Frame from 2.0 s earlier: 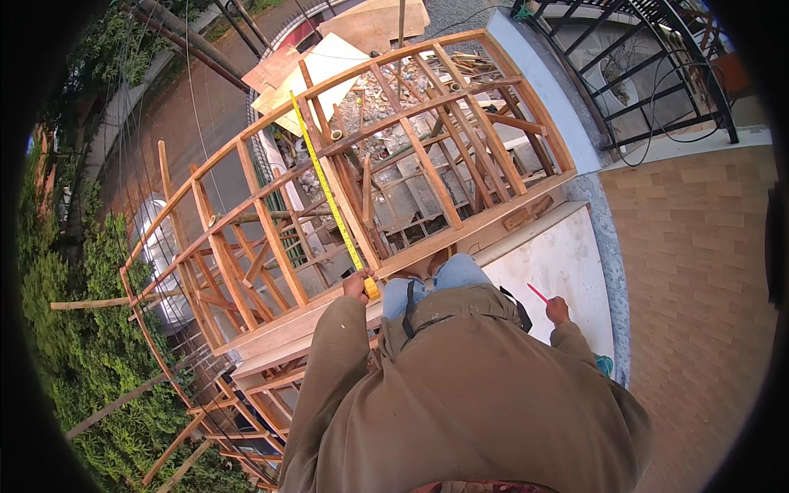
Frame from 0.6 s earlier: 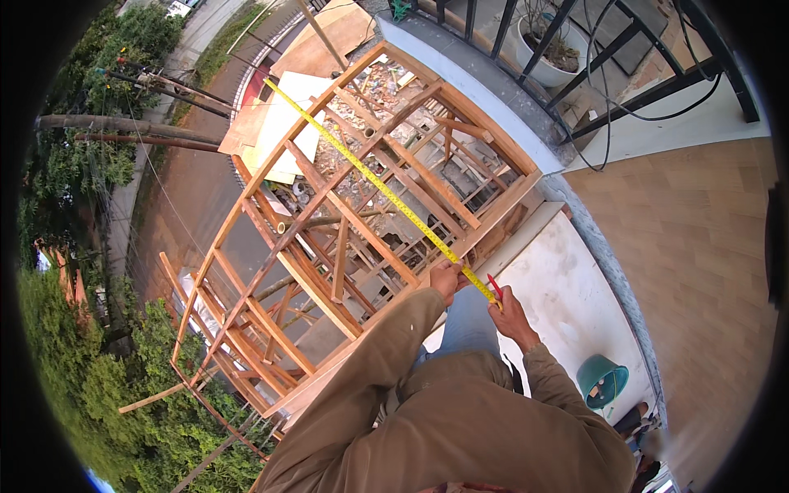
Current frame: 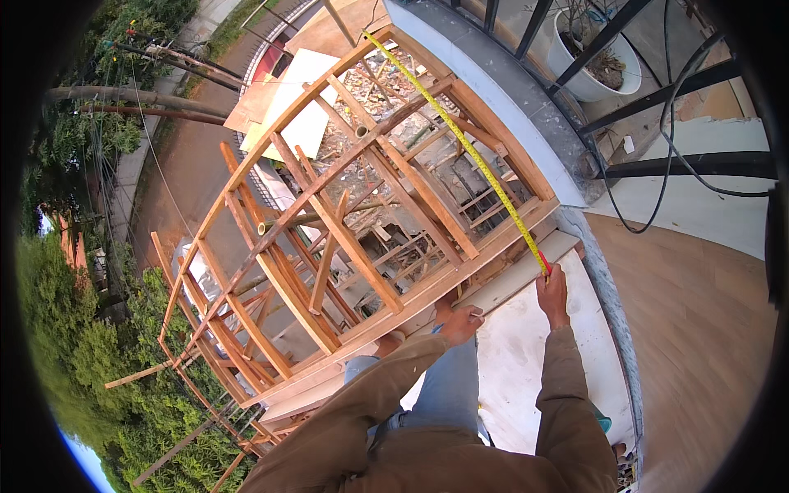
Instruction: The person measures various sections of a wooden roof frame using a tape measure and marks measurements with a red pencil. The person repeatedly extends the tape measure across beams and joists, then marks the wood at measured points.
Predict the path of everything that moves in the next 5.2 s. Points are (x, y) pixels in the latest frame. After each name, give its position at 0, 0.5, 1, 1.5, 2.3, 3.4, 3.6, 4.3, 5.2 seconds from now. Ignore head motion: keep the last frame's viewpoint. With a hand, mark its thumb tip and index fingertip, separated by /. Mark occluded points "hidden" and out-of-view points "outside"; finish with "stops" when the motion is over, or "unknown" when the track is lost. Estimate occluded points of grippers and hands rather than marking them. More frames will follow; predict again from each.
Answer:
yellow tape measure: (545, 270) (551, 237) (556, 234) (566, 224) (564, 220) (505, 270) (480, 283) (396, 363) (339, 407)
red pencil: (545, 263) (552, 233) (553, 229) (558, 220) (555, 216) (509, 261) (485, 268) (394, 355) (469, 333)
left hand: (483, 321)/(482, 315) (480, 385)/(481, 370) (475, 385)/(477, 371) (474, 388)/(478, 375) (477, 389)/(481, 375) (491, 369)/(488, 357) (472, 336)/(473, 336) (393, 351)/(400, 345) (326, 393)/(333, 391)
right hand: (541, 276)/(547, 269) (548, 242)/(552, 235) (553, 241)/(560, 233) (560, 231)/(568, 223) (557, 228)/(567, 220) (502, 274)/(509, 270) (475, 284)/(482, 279) (389, 372)/(399, 358) (467, 350)/(476, 348)

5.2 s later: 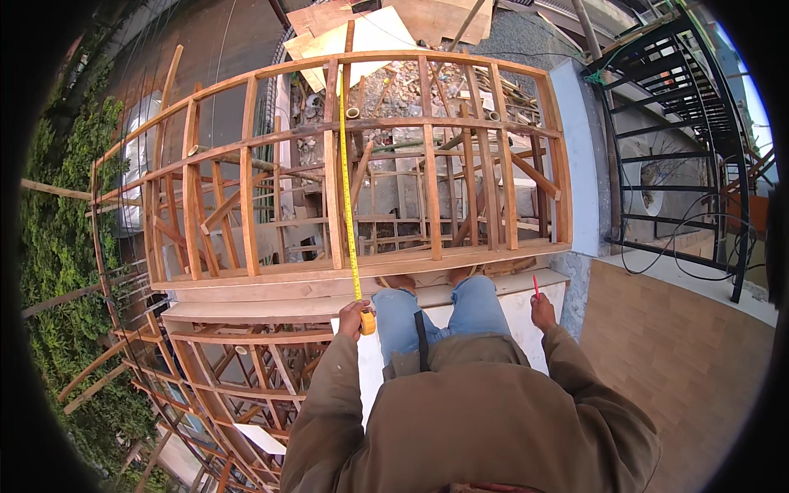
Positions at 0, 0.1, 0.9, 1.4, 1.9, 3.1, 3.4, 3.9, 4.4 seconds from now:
yellow tape measure: (367, 323) (366, 323) (351, 336) (359, 350) (356, 345) (369, 307) (370, 305) (354, 297) (346, 288)
red pencil: (536, 287) (534, 283) (539, 274) (489, 238) (466, 230) (355, 174) (344, 178) (339, 179) (337, 182)
left hand: (360, 301)/(367, 302) (360, 301)/(366, 302) (341, 317)/(347, 318) (347, 331)/(354, 331) (346, 324)/(351, 325) (360, 291)/(365, 294) (360, 291)/(364, 295) (346, 290)/(350, 294) (342, 287)/(346, 290)
right hand: (532, 299)/(533, 301) (531, 298)/(533, 299) (535, 282)/(541, 285) (474, 244)/(476, 249) (452, 242)/(446, 241) (354, 188)/(358, 192) (344, 190)/(348, 193) stops

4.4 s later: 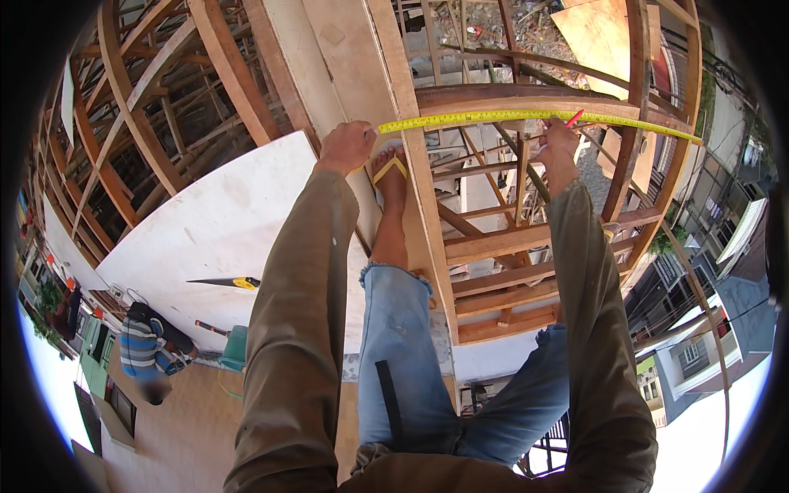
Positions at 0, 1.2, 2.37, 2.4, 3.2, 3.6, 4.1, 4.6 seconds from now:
yellow tape measure: (371, 133) (374, 166) (370, 167) (370, 167) (368, 162) (359, 164) (351, 167) (348, 168)
red pencil: (574, 118) (568, 121) (562, 119) (561, 118) (553, 115) (559, 132) (593, 162) (617, 171)
left hand: (374, 131)/(368, 134) (387, 130)/(390, 129) (386, 135)/(388, 139) (386, 135)/(388, 139) (385, 133)/(385, 140) (374, 133)/(375, 142) (363, 134)/(363, 142) (356, 134)/(356, 143)
right hand: (552, 115)/(548, 118) (545, 118)/(542, 119) (542, 121)/(540, 122) (542, 121)/(540, 122) (537, 115)/(534, 115) (550, 134)/(540, 136) (588, 161)/(577, 165) (610, 179)/(607, 175)

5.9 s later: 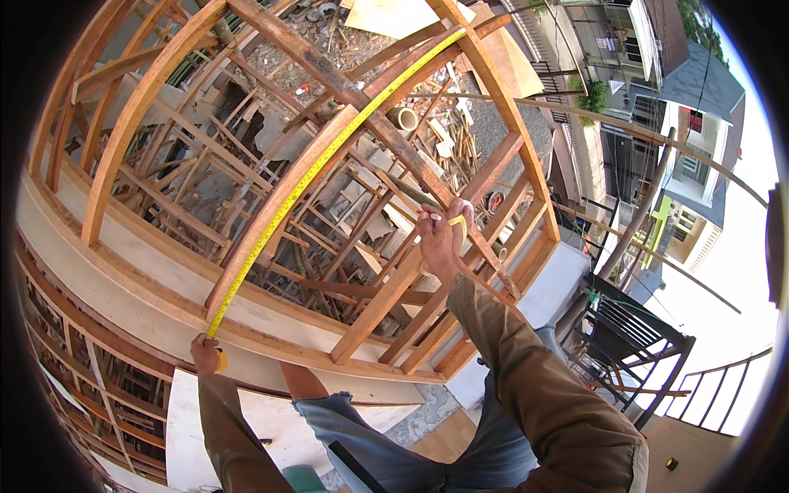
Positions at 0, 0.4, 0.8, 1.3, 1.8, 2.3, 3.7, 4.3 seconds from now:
yellow tape measure: (219, 361) (219, 362) (217, 365) (216, 370) (215, 372) (218, 367) (250, 449) (250, 455)
red pencil: (428, 213) (481, 121) (498, 60) (487, 33) (478, 30) (486, 94) (483, 449) (497, 443)
left hand: (207, 339)/(212, 341) (205, 341)/(211, 343) (203, 344)/(208, 346) (201, 348)/(207, 350) (200, 352)/(206, 354) (203, 345)/(208, 349) (244, 434)/(250, 433) (247, 443)/(251, 438)
right hand: (425, 219)/(427, 209) (485, 121)/(493, 120) (505, 61)/(508, 61) (495, 39)/(501, 39) (490, 35)/(492, 39) (496, 95)/(499, 96) (486, 448)/(486, 446) (504, 443)/(504, 438)

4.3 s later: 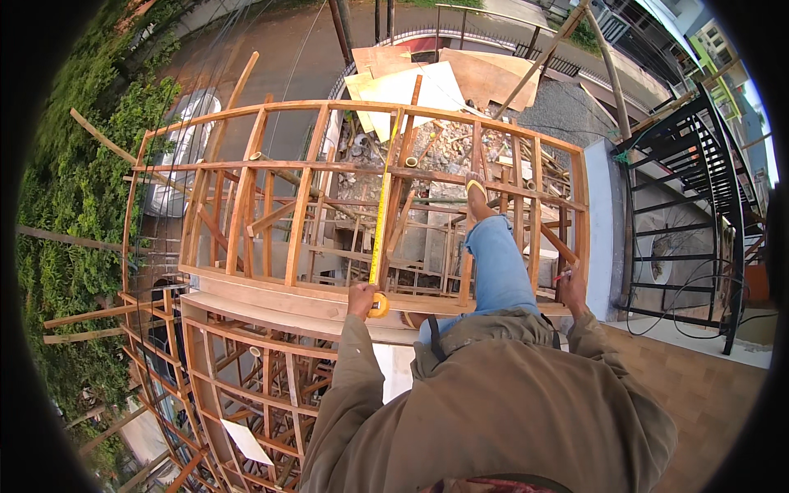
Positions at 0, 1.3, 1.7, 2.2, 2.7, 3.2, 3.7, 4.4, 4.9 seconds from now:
yellow tape measure: (378, 304) (401, 269) (401, 257) (406, 256) (404, 223) (398, 240) (390, 263) (390, 291) (383, 328)
red pencil: (561, 276) (536, 160) (439, 127) (428, 131) (420, 129) (427, 126) (416, 157) (411, 221) (413, 227)
left hand: (373, 287)/(378, 290) (397, 249)/(399, 256) (393, 240)/(396, 249) (396, 245)/(400, 253) (401, 242)/(405, 250) (395, 270)/(399, 276) (389, 275)/(391, 281) (385, 281)/(386, 287) (381, 321)/(381, 325)
right hand: (566, 272)/(566, 271) (536, 161)/(535, 162) (437, 129)/(439, 129) (410, 116)/(412, 116) (400, 113)/(407, 115) (411, 109)/(416, 111) (398, 147)/(400, 150) (394, 205)/(396, 206) (395, 210)/(398, 211)

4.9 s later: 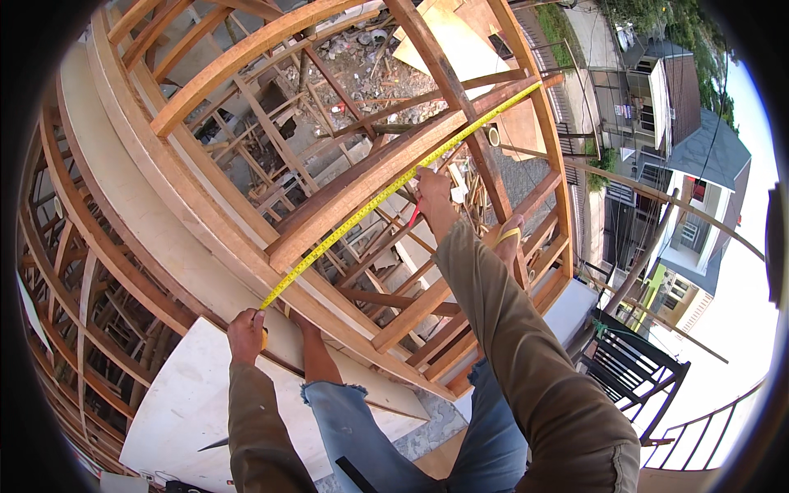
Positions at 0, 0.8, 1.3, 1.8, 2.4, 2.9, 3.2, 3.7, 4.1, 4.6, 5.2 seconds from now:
yellow tape measure: (263, 339) (267, 322) (267, 315) stops
red pencil: (415, 213) (434, 192) (428, 189) (419, 198) (411, 201) (408, 207) (395, 213) (396, 216) (398, 218) (395, 278) (408, 333)
left hand: (261, 313)/(257, 317) (259, 294)/(259, 301) (259, 289)/(259, 292) stops
right hand: (418, 167)/(418, 172) (435, 150)/(435, 156) (430, 150)/(428, 153) (421, 156)/(419, 161) (413, 158)/(412, 164) (410, 163)/(407, 167) (400, 165)/(401, 170) (400, 169)/(402, 174) (400, 169)/(402, 175) (387, 235)/(386, 241) (395, 335)/(397, 332)

